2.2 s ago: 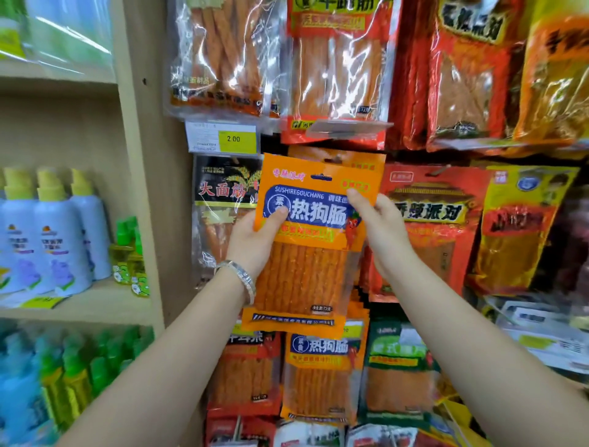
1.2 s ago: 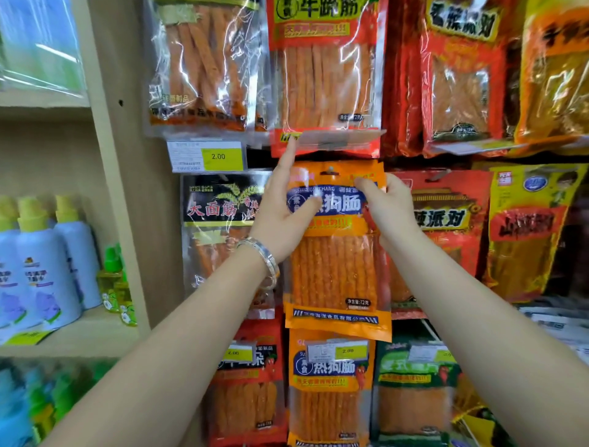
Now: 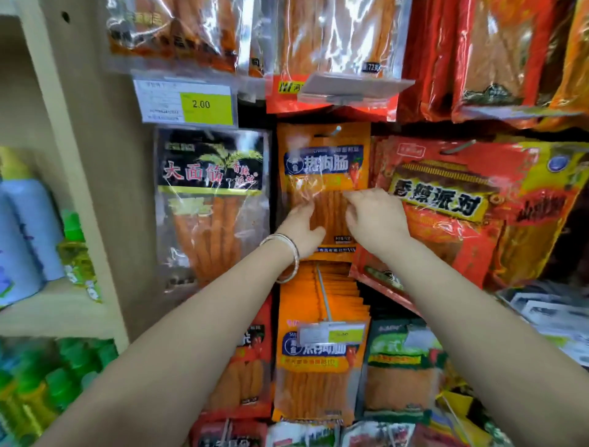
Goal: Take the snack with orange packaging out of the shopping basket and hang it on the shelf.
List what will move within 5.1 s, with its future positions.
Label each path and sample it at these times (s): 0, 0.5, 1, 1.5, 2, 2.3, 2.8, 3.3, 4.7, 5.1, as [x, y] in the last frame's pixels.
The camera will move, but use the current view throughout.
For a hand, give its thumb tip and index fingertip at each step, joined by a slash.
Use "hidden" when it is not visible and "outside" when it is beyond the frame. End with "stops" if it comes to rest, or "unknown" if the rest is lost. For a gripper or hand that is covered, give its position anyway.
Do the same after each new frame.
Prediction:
orange snack packet: [324, 192] [297, 247] stops
left hand: [322, 226]/[309, 198] outside outside outside outside outside outside outside outside [99, 416]/[126, 427]
right hand: [349, 204]/[345, 188] [253, 434]/[248, 429] outside outside outside outside outside outside outside [340, 435]/outside

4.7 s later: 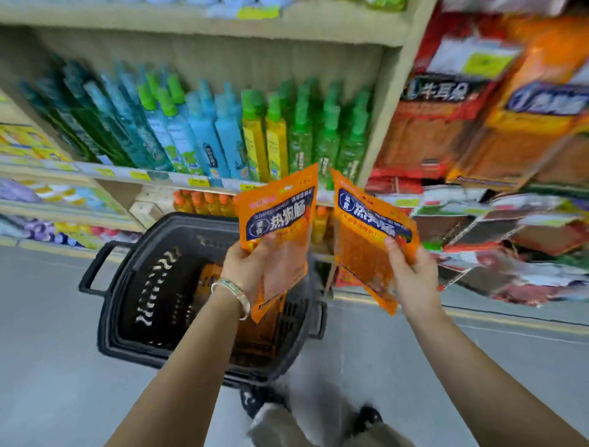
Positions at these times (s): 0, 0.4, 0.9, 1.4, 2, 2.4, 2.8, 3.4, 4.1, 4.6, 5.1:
orange snack packet: [278, 241] [446, 151] outside outside outside outside outside outside outside hidden hidden
orange snack packet: [373, 241] outside outside outside outside hidden hidden hidden hidden hidden hidden
left hand: [272, 236]/[273, 248] [427, 106]/[408, 135] outside outside outside unknown
right hand: [386, 239]/[383, 233] outside outside outside outside outside outside outside outside [447, 392]/[444, 390] [350, 394]/[345, 395]

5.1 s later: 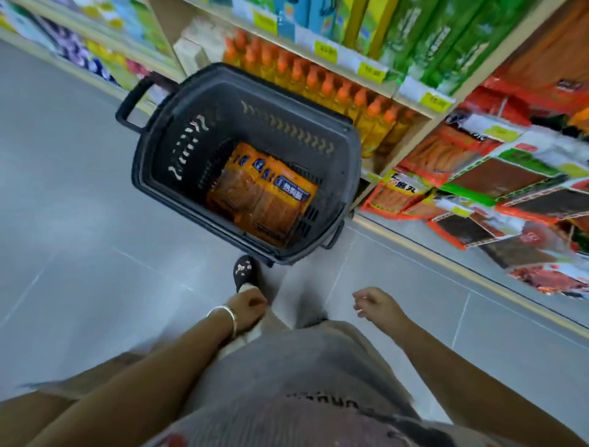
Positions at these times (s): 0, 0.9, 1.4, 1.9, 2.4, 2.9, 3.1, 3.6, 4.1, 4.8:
orange snack packet: [279, 208] [273, 195] [265, 193] [248, 181] [233, 187] [232, 181] [233, 176] [277, 130] outside hidden
orange snack packet: hidden hidden [264, 156] [264, 156] [278, 190] [269, 183] [281, 178] [367, 156] outside hidden
left hand: [265, 307]/[268, 305] [235, 182]/[237, 186] [236, 178]/[239, 180] [253, 174]/[250, 178] [222, 183]/[226, 182] [225, 173]/[226, 178] [230, 156]/[228, 168] [268, 134]/[269, 146] outside unknown
right hand: [361, 299]/[355, 299] [279, 201]/[289, 205] [274, 205]/[289, 207] [243, 193]/[247, 187] [274, 200]/[299, 210] [274, 197]/[291, 197] [287, 187]/[291, 188] [376, 184]/[378, 176] outside unknown

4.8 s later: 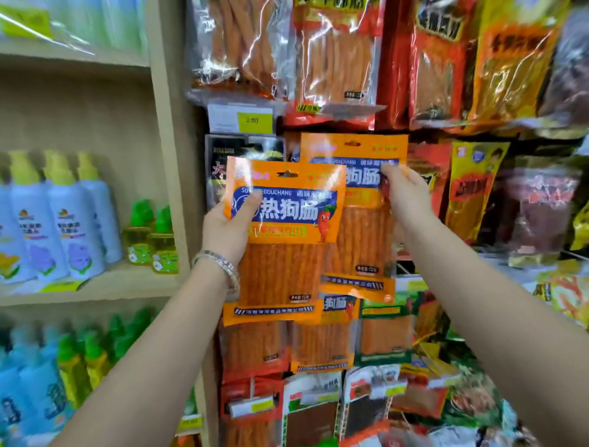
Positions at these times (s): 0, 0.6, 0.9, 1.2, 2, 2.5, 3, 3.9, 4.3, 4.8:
orange snack packet: [281, 240] [290, 221] [304, 220] [321, 214] [336, 201] [328, 192] [318, 191] hidden hidden hidden
orange snack packet: [357, 217] [350, 202] [333, 140] [333, 140] hidden hidden hidden hidden hidden hidden
left hand: [256, 189]/[254, 198] [271, 172]/[266, 182] [291, 171]/[288, 185] [310, 165]/[307, 160] [327, 162]/[314, 114] [323, 237]/[315, 198] [319, 226]/[310, 196] outside outside outside
right hand: [379, 166]/[373, 175] [358, 162]/[358, 169] [364, 163]/[358, 172] [366, 152]/[359, 167] [364, 140]/[366, 149] [337, 220]/[338, 187] [335, 206]/[327, 178] outside outside outside

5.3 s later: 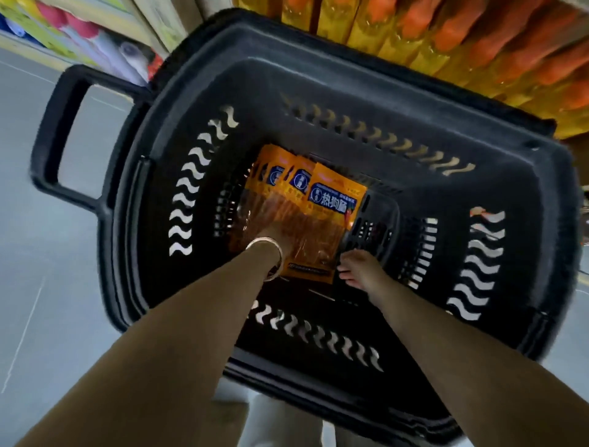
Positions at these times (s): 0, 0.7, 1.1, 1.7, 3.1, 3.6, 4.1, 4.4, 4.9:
orange snack packet: [322, 223] [282, 212] [247, 217] [264, 209] hidden hidden hidden hidden hidden
orange snack packet: hidden [328, 203] [309, 214] [351, 232] hidden hidden hidden hidden hidden
left hand: [293, 234]/[286, 231] [267, 213]/[257, 202] [227, 221]/[223, 210] [249, 220]/[251, 216] unknown
right hand: [342, 253]/[339, 257] [345, 248]/[338, 252] [299, 222]/[311, 236] [333, 241]/[343, 234] unknown

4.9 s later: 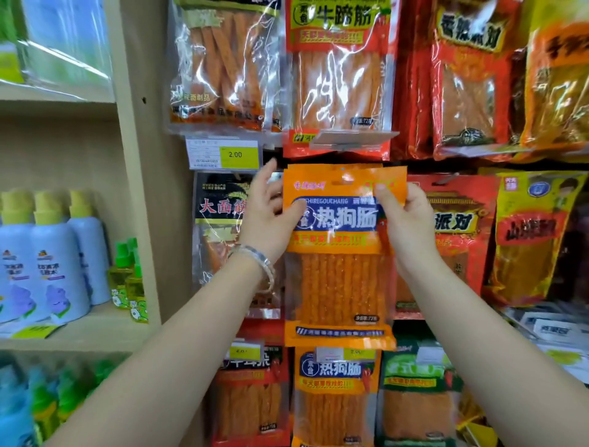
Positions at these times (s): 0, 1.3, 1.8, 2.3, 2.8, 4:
orange snack packet: [341, 256] [327, 229] [324, 247] hidden hidden hidden
left hand: [304, 201]/[283, 163] [330, 288]/[317, 246] [318, 385]/[322, 371] unknown
right hand: [379, 183]/[375, 189] [344, 280]/[342, 236] [369, 365]/[364, 355] outside outside outside

